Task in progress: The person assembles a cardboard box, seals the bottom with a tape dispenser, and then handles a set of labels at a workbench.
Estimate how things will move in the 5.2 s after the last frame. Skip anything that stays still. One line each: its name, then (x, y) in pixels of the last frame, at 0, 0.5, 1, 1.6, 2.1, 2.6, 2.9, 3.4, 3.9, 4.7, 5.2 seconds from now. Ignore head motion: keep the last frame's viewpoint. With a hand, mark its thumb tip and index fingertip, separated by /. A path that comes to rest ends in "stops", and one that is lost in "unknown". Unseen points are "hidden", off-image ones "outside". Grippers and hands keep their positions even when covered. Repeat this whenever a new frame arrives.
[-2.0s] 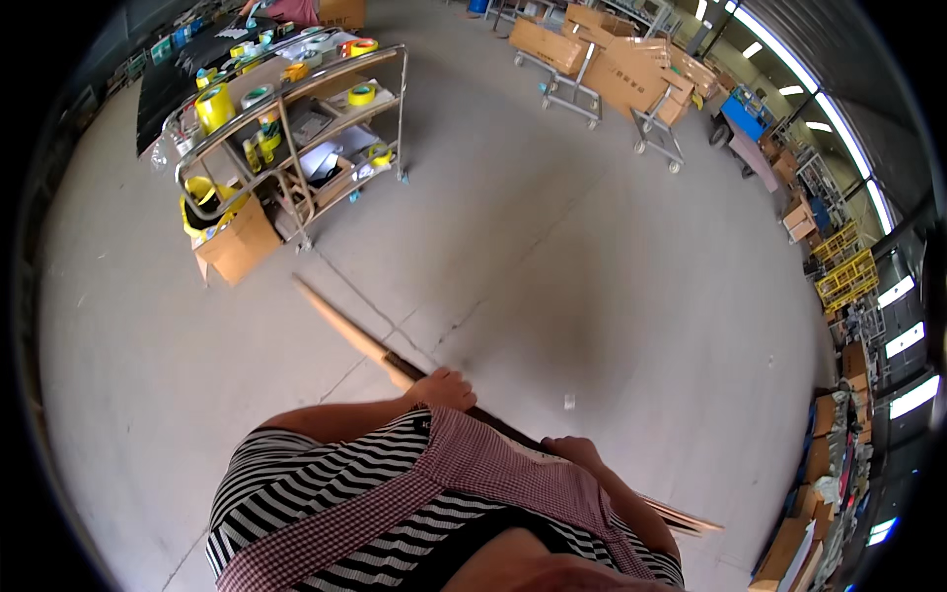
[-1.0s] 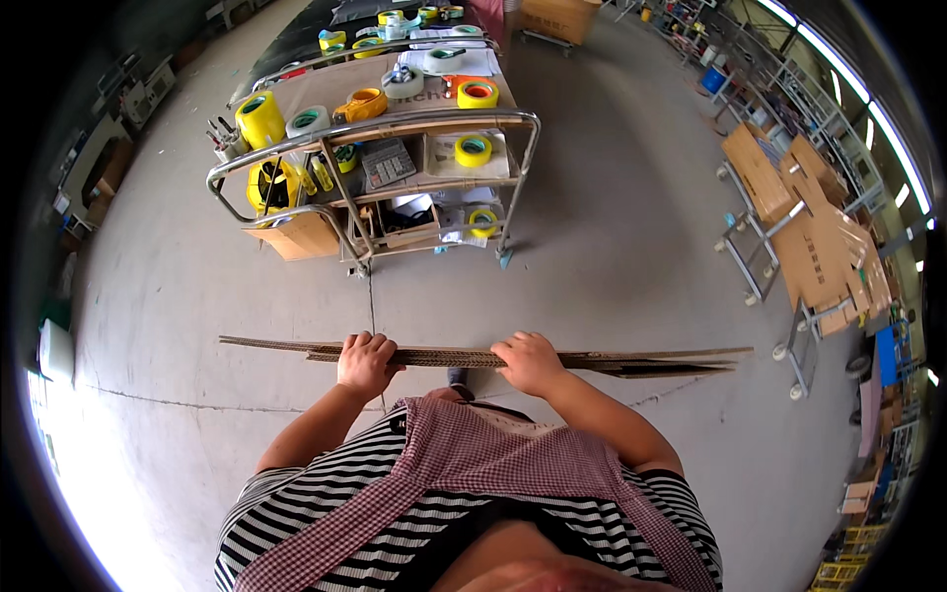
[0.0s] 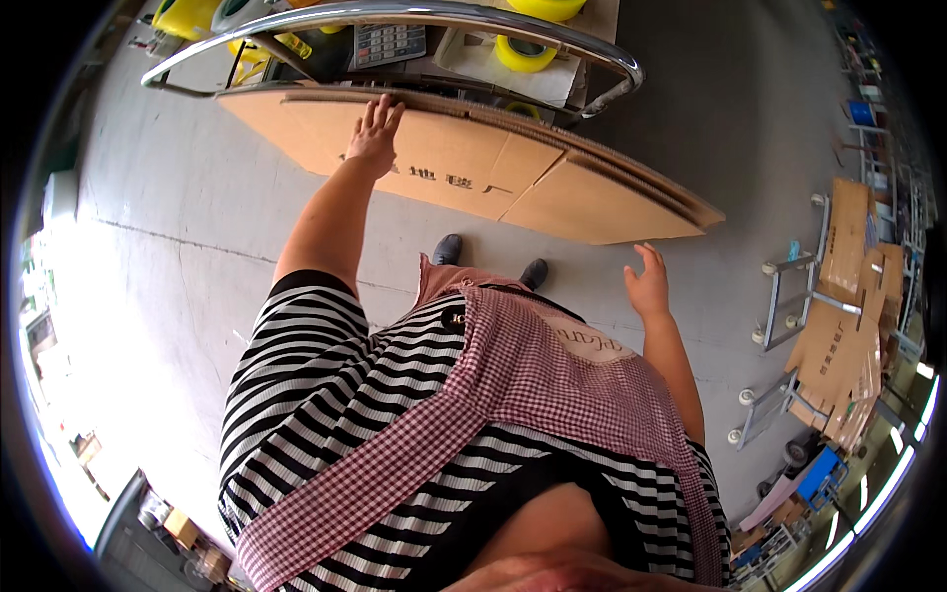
brown cardboard box: (481, 166) (465, 159) (494, 154) (503, 222) (759, 234) (848, 216) (880, 207) (853, 141) (768, 90) (705, 70) (710, 106)
flattened brown cardboard box: (466, 112) (616, 175) stops
orange tape dispenser with yellow roll: (547, 7) (547, 7) (547, 7) (547, 7) (547, 7) (547, 7) (547, 7) (547, 7) (547, 7) (547, 7) (479, 4)
left hand: (391, 151)/(400, 104) (445, 238)/(447, 209) (492, 148)/(504, 113) (542, 249)/(545, 234) (747, 218)/(747, 204) (893, 268)/(886, 235) (869, 205)/(866, 182) (755, 149)/(743, 137) (754, 88)/(750, 62) (730, 110)/(722, 111) (750, 129)/(742, 129)
right hand: (628, 269)/(638, 247) (648, 247)/(650, 226) (624, 192)/(631, 158) (623, 272)/(629, 267) (798, 302)/(811, 328) (811, 319)/(807, 309) (865, 336)/(864, 327) (876, 182)/(885, 186) (787, 85)/(790, 79) (719, 49)/(711, 43) (419, 7)/outside

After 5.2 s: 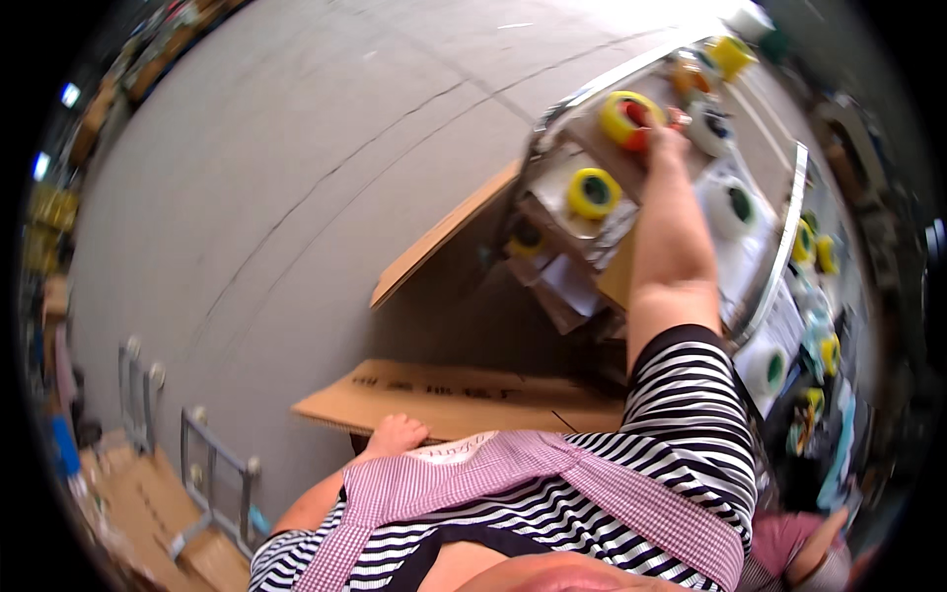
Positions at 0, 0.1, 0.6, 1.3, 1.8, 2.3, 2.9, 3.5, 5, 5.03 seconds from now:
brown cardboard box: (466, 400) (455, 406) (420, 435) (421, 432) (428, 431) (396, 417) (470, 417) (491, 412) (481, 412) (480, 411)
orange tape dispenser with yellow roll: (635, 120) (647, 119) (535, 455) (483, 485) (494, 487) (527, 434) (599, 487) (523, 534) (466, 458) (463, 457)
left hand: (420, 441)/(424, 431) (395, 443)/(402, 436) (314, 467)/(323, 457) (315, 452)/(267, 446) (317, 448)/(325, 450) (331, 469)/(331, 464) (311, 466)/(310, 442) (402, 439)/(399, 412) (397, 411)/(361, 376) (395, 405)/(362, 372)
right hand: (646, 112)/(666, 137) (646, 125)/(667, 123) (554, 430)/(547, 422) (513, 468)/(521, 452) (521, 468)/(526, 445) (546, 408)/(548, 399) (623, 462)/(634, 459) (541, 526)/(555, 517) (473, 445)/(479, 432) (473, 444)/(479, 431)

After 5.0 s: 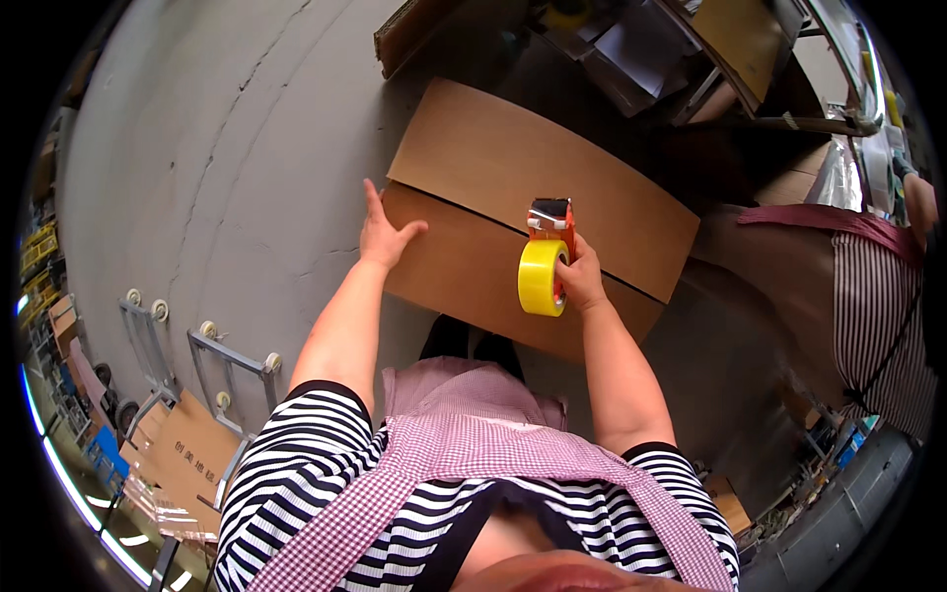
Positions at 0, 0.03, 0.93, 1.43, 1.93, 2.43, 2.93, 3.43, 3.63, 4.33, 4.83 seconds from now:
orange tape dispenser with yellow roll: (546, 263) (541, 263) (664, 281) (499, 229) (506, 238) (490, 233) (491, 221) (481, 220) (475, 221) (710, 325) (662, 281)
left hand: (424, 218)/(367, 180) (421, 209)/(368, 174) (406, 183)/(387, 158) (410, 180)/(392, 157) (467, 204)/(479, 214) (458, 202)/(463, 207) (369, 161)/(371, 164) (393, 180)/(380, 168) (443, 211)/(430, 162) (435, 214)/(434, 158) (439, 212)/(437, 156)
right hand: (547, 250)/(551, 230) (545, 249)/(549, 230) (665, 277)/(674, 269) (525, 248)/(516, 207) (525, 251)/(514, 215) (521, 250)/(498, 202) (522, 246)/(500, 194) (511, 245)/(483, 199) (506, 245)/(478, 200) (724, 346)/(714, 311) (669, 281)/(665, 276)

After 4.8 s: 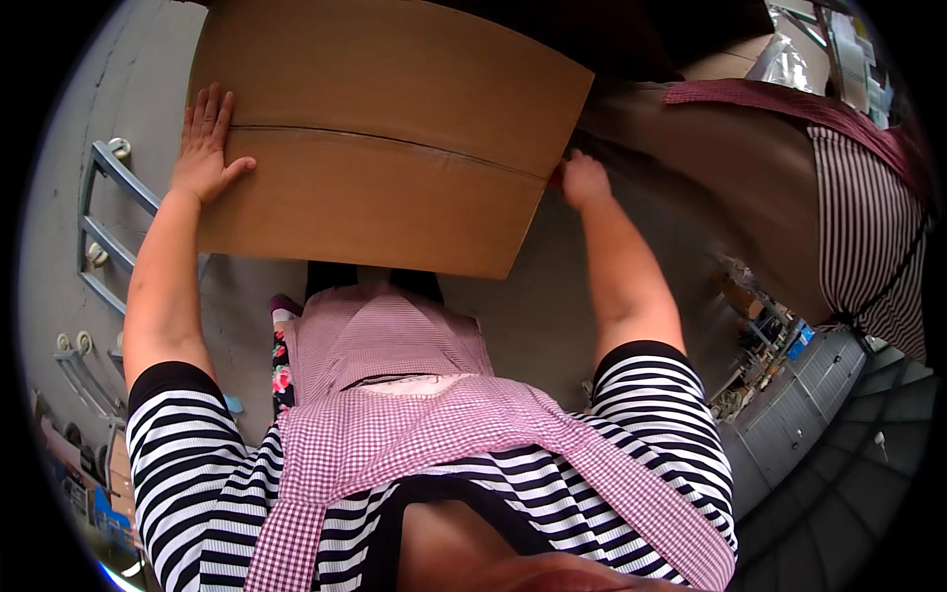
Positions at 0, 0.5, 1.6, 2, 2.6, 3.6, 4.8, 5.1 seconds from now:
brown cardboard box: (385, 141) (385, 141) (385, 141) (385, 141) (385, 141) (385, 141) (385, 141) (370, 119)
orange tape dispenser with yellow roll: (561, 175) (583, 243) (598, 237) (580, 215) (414, 252) (541, 284) (457, 238) (536, 187)
left hand: (253, 153)/(230, 90) (272, 160)/(267, 99) (168, 159)/(173, 157) (172, 127)/(164, 121) (357, 214)/(382, 212) (167, 225)/(186, 214) (425, 188)/(429, 179) (223, 74)/(204, 57)
right hand: (570, 174)/(564, 168) (587, 266)/(612, 210) (615, 263)/(603, 212) (594, 242)/(590, 195) (449, 273)/(424, 213) (547, 295)/(555, 273) (472, 262)/(485, 210) (544, 191)/(541, 169)

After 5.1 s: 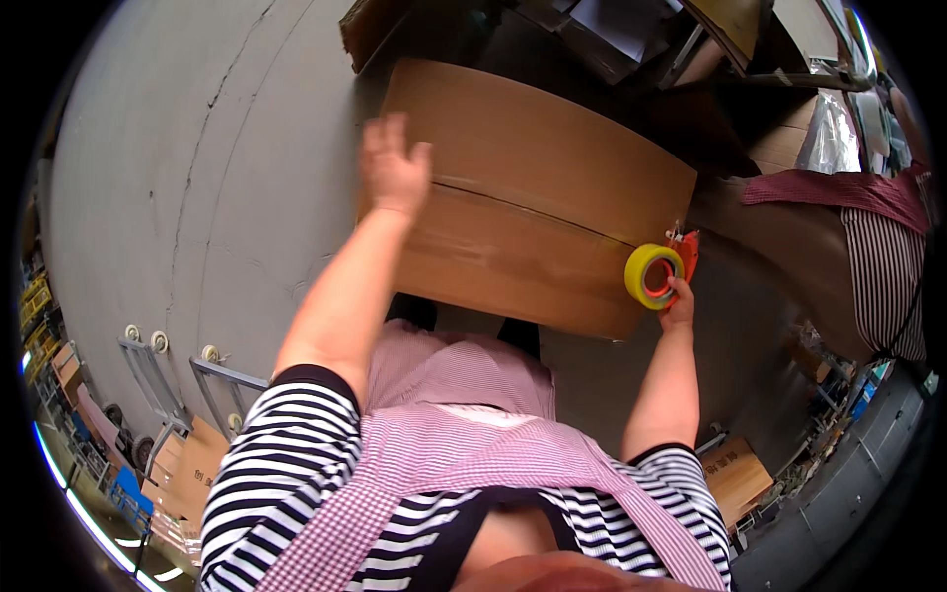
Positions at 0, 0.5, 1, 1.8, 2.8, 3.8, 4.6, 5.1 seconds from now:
brown cardboard box: (525, 204) (358, 234) (303, 245) stops
orange tape dispenser with yellow roll: (661, 272) (461, 231) (310, 242) (367, 205) (423, 206) (271, 247) (424, 273) (301, 325)
left hand: (436, 152)/(413, 131) (239, 302)/(236, 308) (260, 344)/(241, 345) (210, 139)/(210, 137) (300, 151)/(298, 162) (236, 229)/(249, 227) (213, 166)/(202, 163) (251, 302)/(285, 302)
right hand: (668, 276)/(664, 258) (478, 236)/(468, 196) (320, 247)/(315, 215) (392, 229)/(368, 168) (427, 203)/(429, 184) (302, 264)/(262, 218) (421, 278)/(431, 238) (329, 344)/(288, 299)

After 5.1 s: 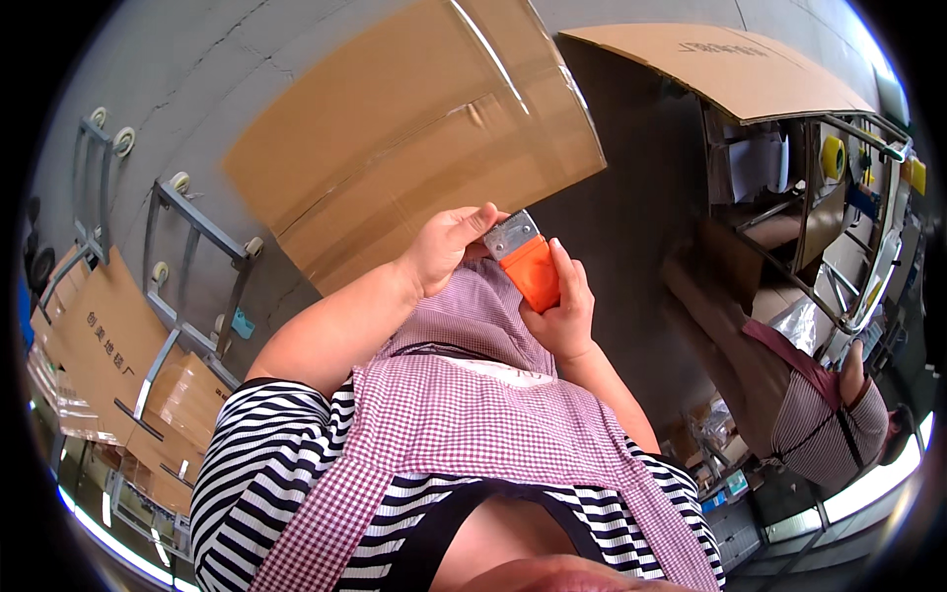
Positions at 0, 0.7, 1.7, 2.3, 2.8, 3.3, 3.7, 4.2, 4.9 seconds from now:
brown cardboard box: (422, 133) (422, 133) (422, 133) (422, 133) (422, 133) (422, 133) (410, 127) (366, 102) (366, 102)
orange tape dispenser with yellow roll: (527, 262) (411, 314) (335, 339) (370, 331) (381, 352) (402, 305) (495, 163) (440, 166) (454, 200)
left hand: (486, 201)/(510, 224) (259, 133)/(262, 130) (310, 286)/(324, 298) (245, 130)/(248, 128) (292, 221)/(296, 215) (291, 194)/(293, 178) (293, 170)/(272, 156) (357, 189)/(382, 192) (376, 227)/(366, 238)
right hand: (535, 294)/(555, 238) (424, 346)/(425, 298) (346, 367)/(339, 328) (375, 358)/(382, 319) (382, 371)/(403, 334) (407, 320)/(425, 291) (507, 173)/(515, 147) (458, 183)/(459, 137) (476, 209)/(460, 181)

